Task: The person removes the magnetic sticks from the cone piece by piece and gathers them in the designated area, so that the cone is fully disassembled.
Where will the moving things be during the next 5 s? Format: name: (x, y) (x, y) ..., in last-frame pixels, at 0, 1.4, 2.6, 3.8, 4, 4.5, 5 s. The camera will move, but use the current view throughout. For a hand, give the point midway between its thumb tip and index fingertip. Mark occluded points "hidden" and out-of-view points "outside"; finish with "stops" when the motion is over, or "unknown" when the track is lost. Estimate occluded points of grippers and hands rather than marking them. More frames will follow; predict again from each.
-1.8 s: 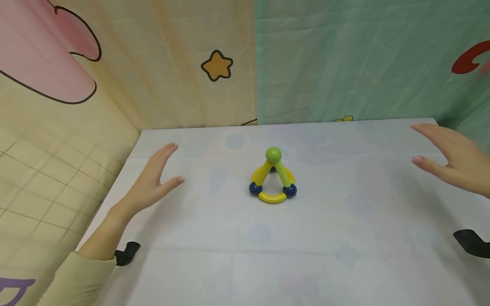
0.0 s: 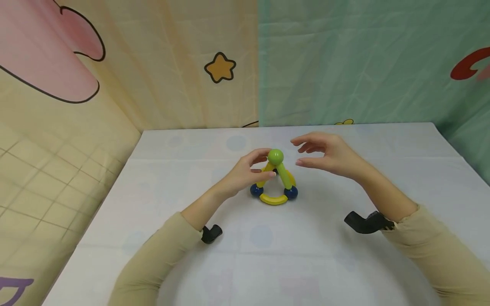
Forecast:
green magnetic ball: (276, 156) (275, 157) (274, 156) (284, 154) (298, 134) (315, 138) (328, 141)
left hand: (273, 162) (281, 161) (289, 167) (280, 168) stops
right hand: (294, 154) (271, 161) (271, 158) (281, 156) (294, 139) (312, 139) (324, 141)

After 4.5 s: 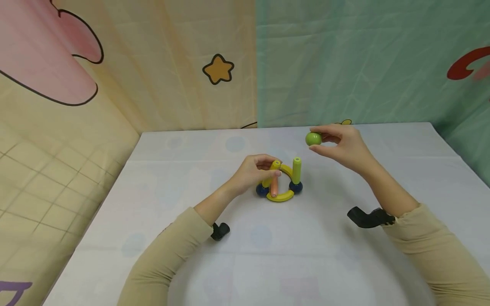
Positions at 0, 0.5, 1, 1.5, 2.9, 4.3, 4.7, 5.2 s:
green magnetic ball: (313, 139) (326, 142) (324, 148) stops
left hand: (279, 169) (279, 171) (277, 171) (276, 173) (273, 175) (266, 181) stops
right hand: (310, 140) (322, 141) (321, 148) (320, 150) (326, 152) (293, 180) stops

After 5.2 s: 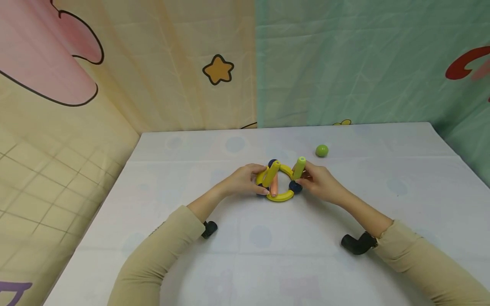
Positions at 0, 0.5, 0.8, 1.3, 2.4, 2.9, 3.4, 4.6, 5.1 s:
light green magnetic stick: (299, 168) (299, 162) (304, 156) (324, 146) (344, 148) (342, 147) (337, 150) stops
right hand: (294, 178) (295, 173) (301, 168) (321, 157) (345, 158) (342, 157) (340, 157) (339, 153) (305, 166)

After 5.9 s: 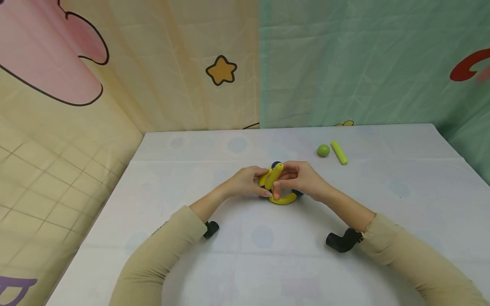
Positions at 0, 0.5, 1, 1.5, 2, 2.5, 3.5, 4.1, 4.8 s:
yellow magnetic stick: (274, 176) (273, 176) (273, 177) (273, 170) (298, 148) (302, 152) (328, 146) (348, 142) (357, 148)
right hand: (273, 179) (268, 179) (267, 180) (270, 171) (291, 148) (296, 151) (326, 147) (347, 141) (356, 146)

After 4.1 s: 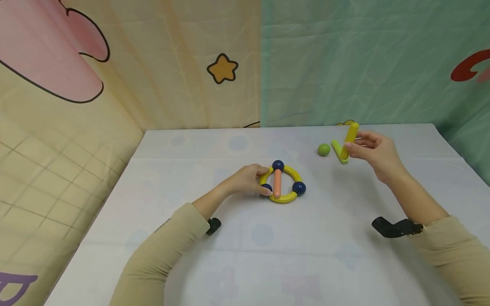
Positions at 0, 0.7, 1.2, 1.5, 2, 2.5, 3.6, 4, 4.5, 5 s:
yellow magnetic stick: (349, 141) (357, 147) (354, 150) (350, 151) (349, 151) stops
left hand: (269, 181) (269, 181) (269, 181) (269, 181) (269, 181) (270, 180) (275, 165) stops
right hand: (348, 140) (357, 146) (353, 148) (350, 148) (349, 148) (351, 149) (304, 165) (285, 171) (280, 173) (277, 175)

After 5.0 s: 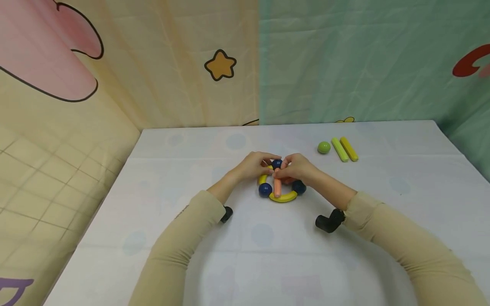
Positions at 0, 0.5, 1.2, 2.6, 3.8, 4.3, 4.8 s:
salmon orange magnetic stick: (277, 184) (284, 181) (296, 173) (306, 167) (349, 158) (364, 158) (367, 156)
right hand: (277, 174) (279, 170) (285, 166) (296, 157) (345, 146) (359, 147) (364, 143)

